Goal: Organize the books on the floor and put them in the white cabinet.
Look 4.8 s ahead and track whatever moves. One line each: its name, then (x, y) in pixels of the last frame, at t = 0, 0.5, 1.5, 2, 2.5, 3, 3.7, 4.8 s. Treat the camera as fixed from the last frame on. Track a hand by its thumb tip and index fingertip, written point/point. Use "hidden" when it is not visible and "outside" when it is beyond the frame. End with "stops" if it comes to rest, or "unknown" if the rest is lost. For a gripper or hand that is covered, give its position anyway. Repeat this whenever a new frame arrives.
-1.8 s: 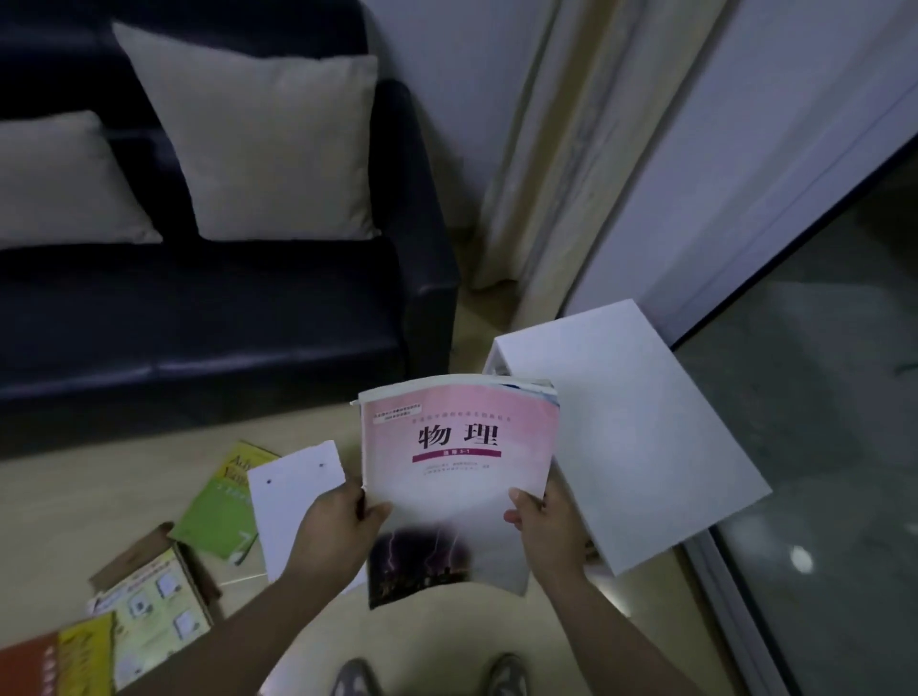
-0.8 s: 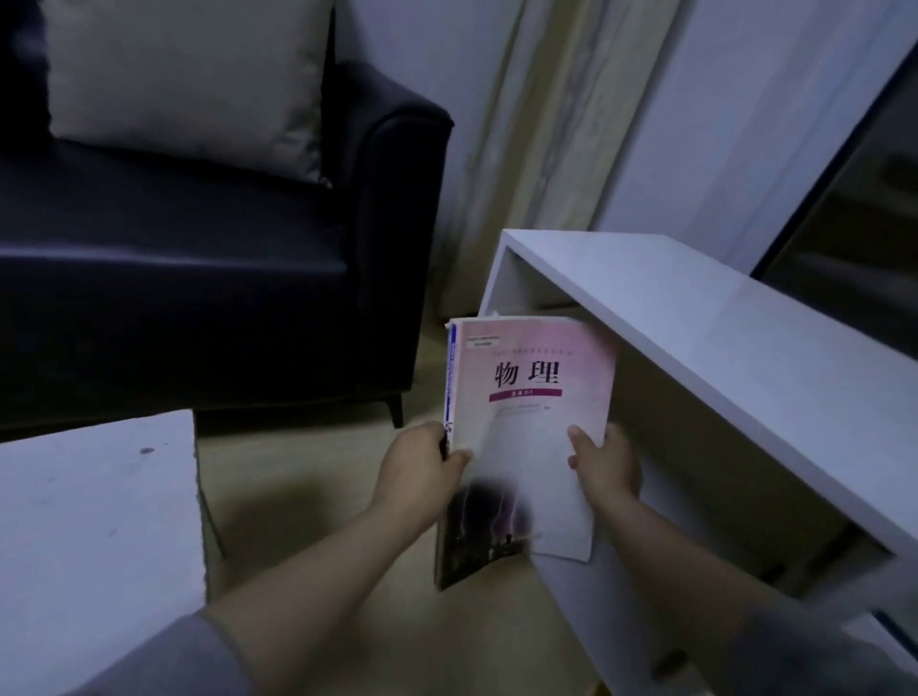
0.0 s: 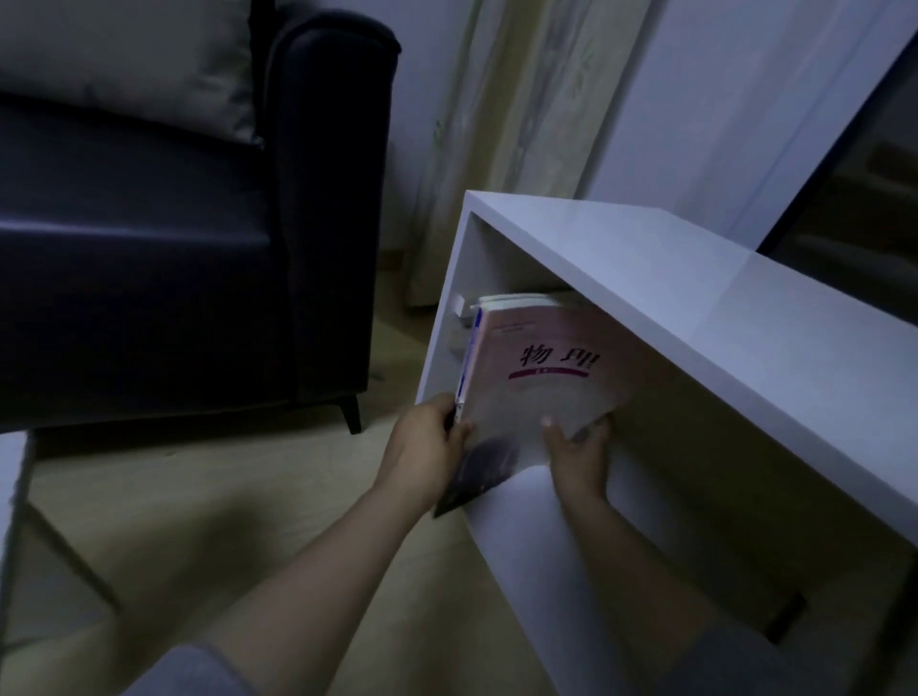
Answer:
pink physics textbook bundle: (542, 395) (527, 379) (523, 345) (524, 342) (523, 340) (519, 345) stops
left hand: (467, 417)/(464, 418) (465, 397)/(466, 397) (481, 358)/(486, 354) (483, 358)/(478, 372) (479, 358)/(480, 372) (471, 376)/(454, 368) (405, 434)/(384, 403) outside
right hand: (541, 421)/(588, 406) (485, 469)/(560, 422) (481, 453)/(545, 416) (487, 440)/(546, 416) (488, 439)/(539, 422) (491, 443)/(534, 427) (483, 445)/(496, 434) outside

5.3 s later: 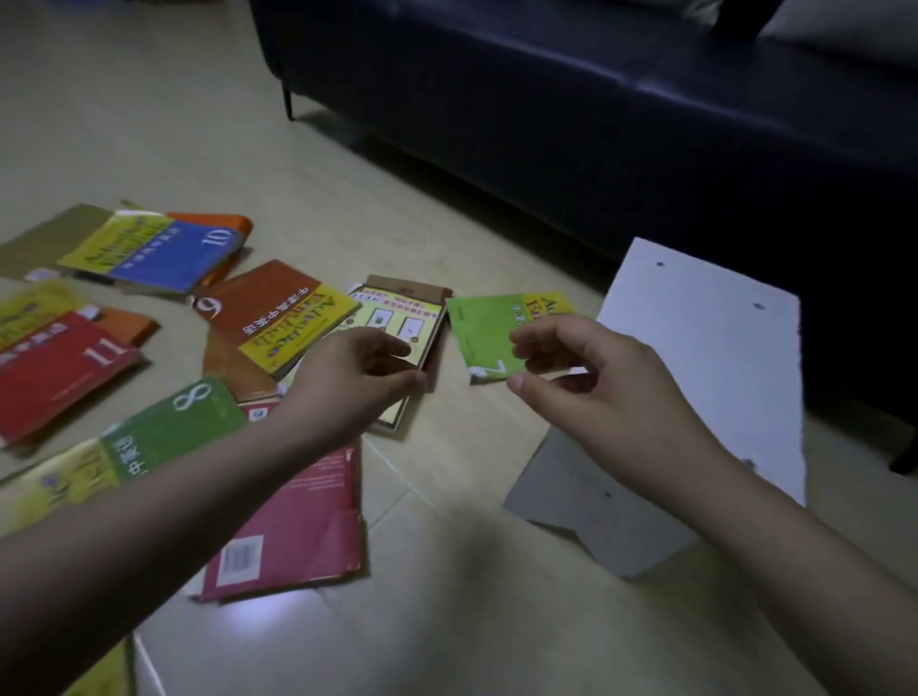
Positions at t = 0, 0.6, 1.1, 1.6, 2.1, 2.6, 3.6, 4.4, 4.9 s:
green English textbook 7: (505, 330) (505, 330) (503, 331) (499, 341) (509, 354) (451, 407) (354, 497) (343, 557) (343, 557)
green English textbook 8: (122, 459) (122, 459) (122, 459) (122, 459) (122, 459) (122, 459) (123, 483) (325, 513) (398, 576)
left hand: (422, 376)/(409, 352) (338, 422)/(331, 406) (344, 439)/(340, 421) (351, 441)/(347, 424) (366, 451)/(364, 437) (355, 473)/(352, 456) (265, 456)/(244, 436) (368, 615)/(397, 591) outside/(417, 691)
right hand: (510, 373)/(506, 339) (439, 397)/(455, 378) (452, 384)/(480, 357) (452, 417)/(476, 386) (483, 425)/(507, 392) (436, 505)/(456, 458) (389, 594)/(383, 512) (416, 481)/(435, 484) (489, 615)/(509, 606)

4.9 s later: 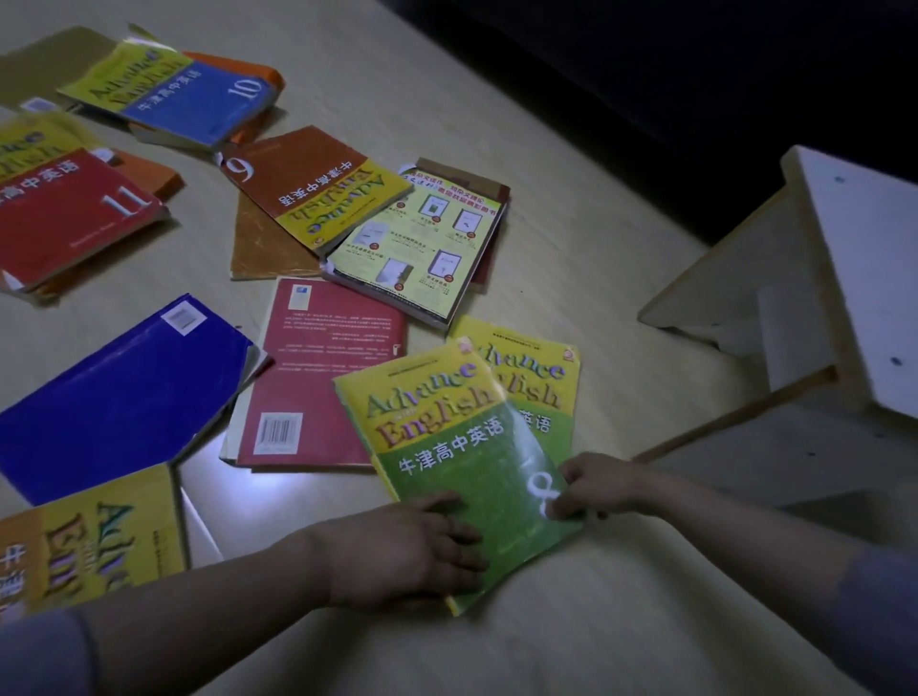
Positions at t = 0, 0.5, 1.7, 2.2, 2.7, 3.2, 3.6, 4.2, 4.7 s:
green English textbook 8: (456, 466) (505, 445) (508, 410) (508, 410) (508, 410) (508, 410) hidden hidden hidden
orange English textbook 5: (93, 542) (93, 542) outside outside (275, 532) (540, 442) (524, 414) (519, 421) (531, 454)
left hand: (450, 586)/(473, 572) (413, 515)/(428, 514) (178, 535)/(147, 480) (183, 500)/(179, 483) (380, 374)/(365, 364) (461, 386)/(449, 376) (474, 409)/(468, 388) (462, 400)/(439, 383) (452, 459)/(450, 433)
right hand: (542, 512)/(565, 506) (552, 543)/(590, 544) (324, 574)/(341, 555) (330, 543)/(349, 532) (439, 472)/(448, 483) (572, 423)/(559, 431) (556, 422)/(546, 423) (546, 434)/(559, 437) (562, 438)/(552, 442)

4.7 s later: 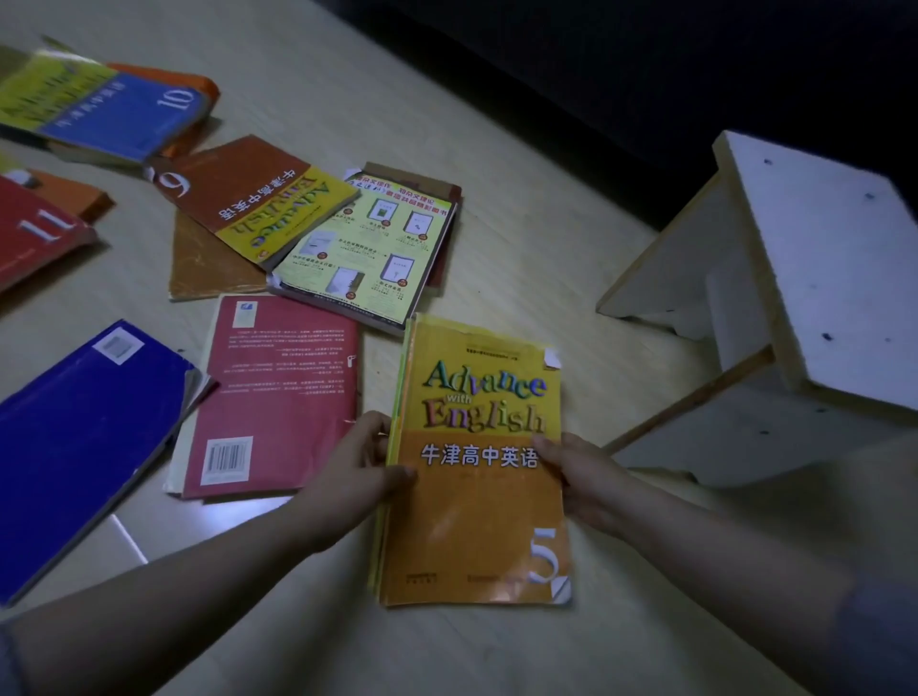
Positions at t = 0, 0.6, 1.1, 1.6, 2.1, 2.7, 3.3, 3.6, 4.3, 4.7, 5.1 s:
orange English textbook 5: (473, 462) (490, 325) (492, 343) (492, 328) (497, 334) outside outside outside outside outside outside
left hand: (411, 470)/(409, 443) (397, 343)/(404, 297) (421, 333)/(413, 276) (420, 344)/(426, 326) (434, 295)/(433, 297) outside/(785, 34) outside outside outside outside outside
right hand: (525, 437)/(516, 442) (566, 311)/(572, 283) (552, 329)/(559, 307) (537, 352)/(542, 338) (575, 316)/(562, 340) outside outside outside outside outside outside

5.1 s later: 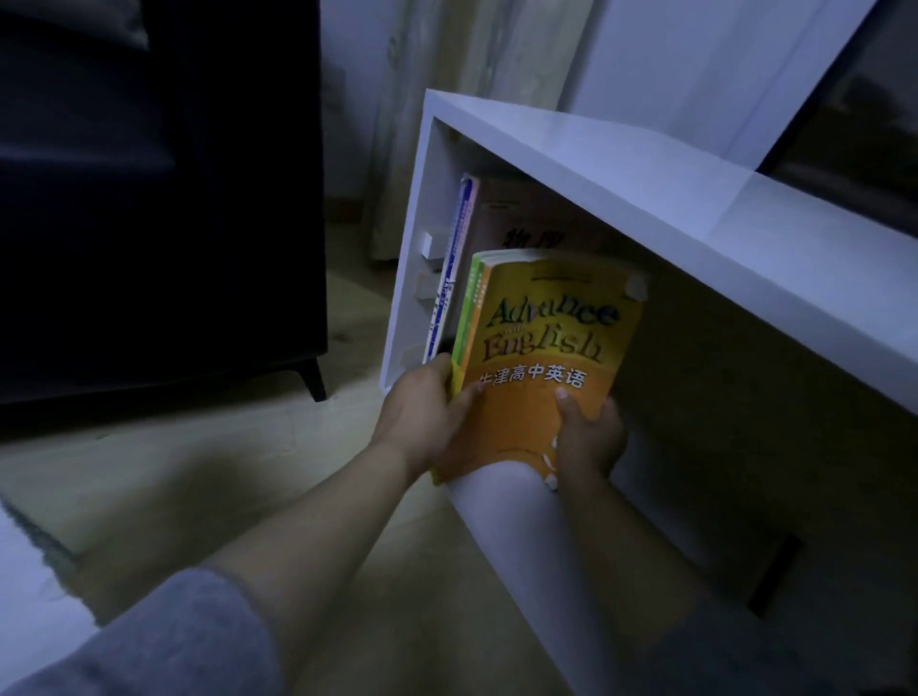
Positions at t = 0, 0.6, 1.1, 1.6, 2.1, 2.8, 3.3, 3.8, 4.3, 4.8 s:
orange English textbook 5: (534, 370) (528, 368) (522, 344) (512, 318) (510, 314) (511, 315) (514, 317) (513, 330) (513, 330) hidden
left hand: (480, 376)/(465, 377) (469, 392)/(471, 374) (468, 373)/(469, 353) (465, 356)/(455, 346) (458, 350)/(421, 325) (453, 360)/(423, 326) (448, 381)/(420, 351) (412, 404)/(383, 355) outside unknown
right hand: (554, 387)/(571, 385) (489, 465)/(540, 444) (474, 432)/(541, 410) (471, 404)/(533, 383) (470, 404)/(534, 381) (475, 409)/(530, 386) (483, 421)/(537, 399) (467, 433)/(505, 403) (85, 481)/(131, 381) unknown

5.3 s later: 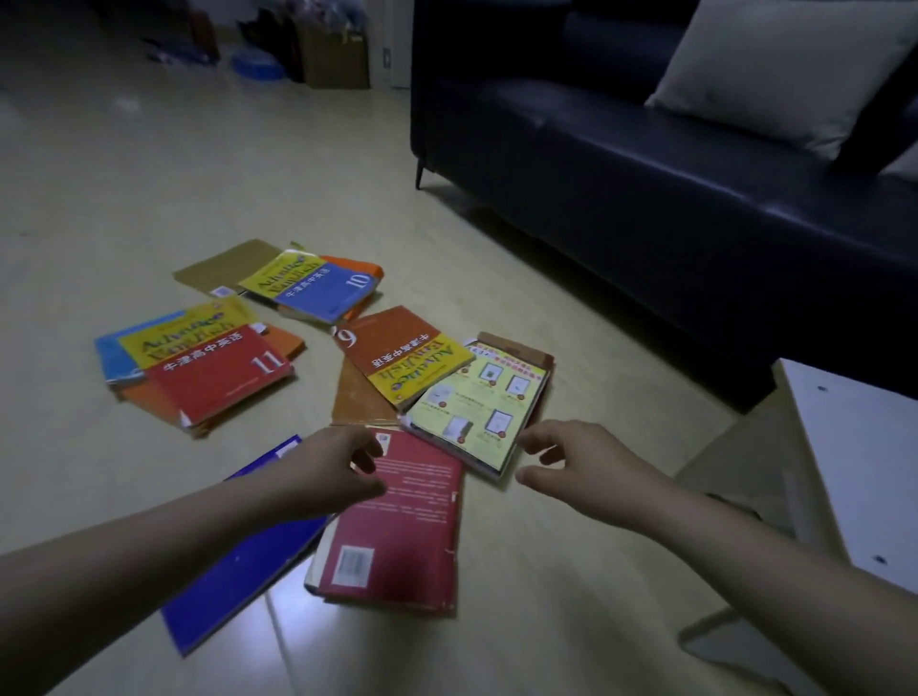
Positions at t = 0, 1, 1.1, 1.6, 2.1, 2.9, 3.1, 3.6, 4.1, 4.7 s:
red English textbook 11: (205, 359) (205, 359) (208, 358) (207, 361) (217, 364) (265, 416) stops
brown English textbook 9: (403, 354) (403, 354) (400, 345) (409, 352) (404, 346) (420, 432) (398, 432) stops
light blue English textbook 6: (119, 357) (119, 357) (119, 357) (119, 357) (119, 357) (119, 357) (119, 357) (181, 335) (184, 333) (248, 387)
blue English textbook 10: (308, 284) (308, 284) (308, 284) (308, 284) (308, 284) (308, 284) (308, 284) (311, 284) (312, 285) (345, 308)
left hand: (390, 479)/(388, 452) (269, 412)/(258, 385) (259, 406)/(249, 382) (236, 407)/(230, 380) (237, 395)/(245, 368) (265, 408)/(264, 409) (246, 371)/(243, 372) (235, 351)/(224, 348) (227, 341)/(214, 333) (297, 423)/(279, 429)
right hand: (515, 466)/(511, 432) (382, 397)/(388, 383) (376, 395)/(381, 375) (379, 400)/(393, 362) (389, 372)/(388, 374) (359, 362)/(356, 350) (342, 347)/(338, 332) (332, 346)/(326, 324) (337, 346)/(330, 333) (381, 368)/(384, 350)

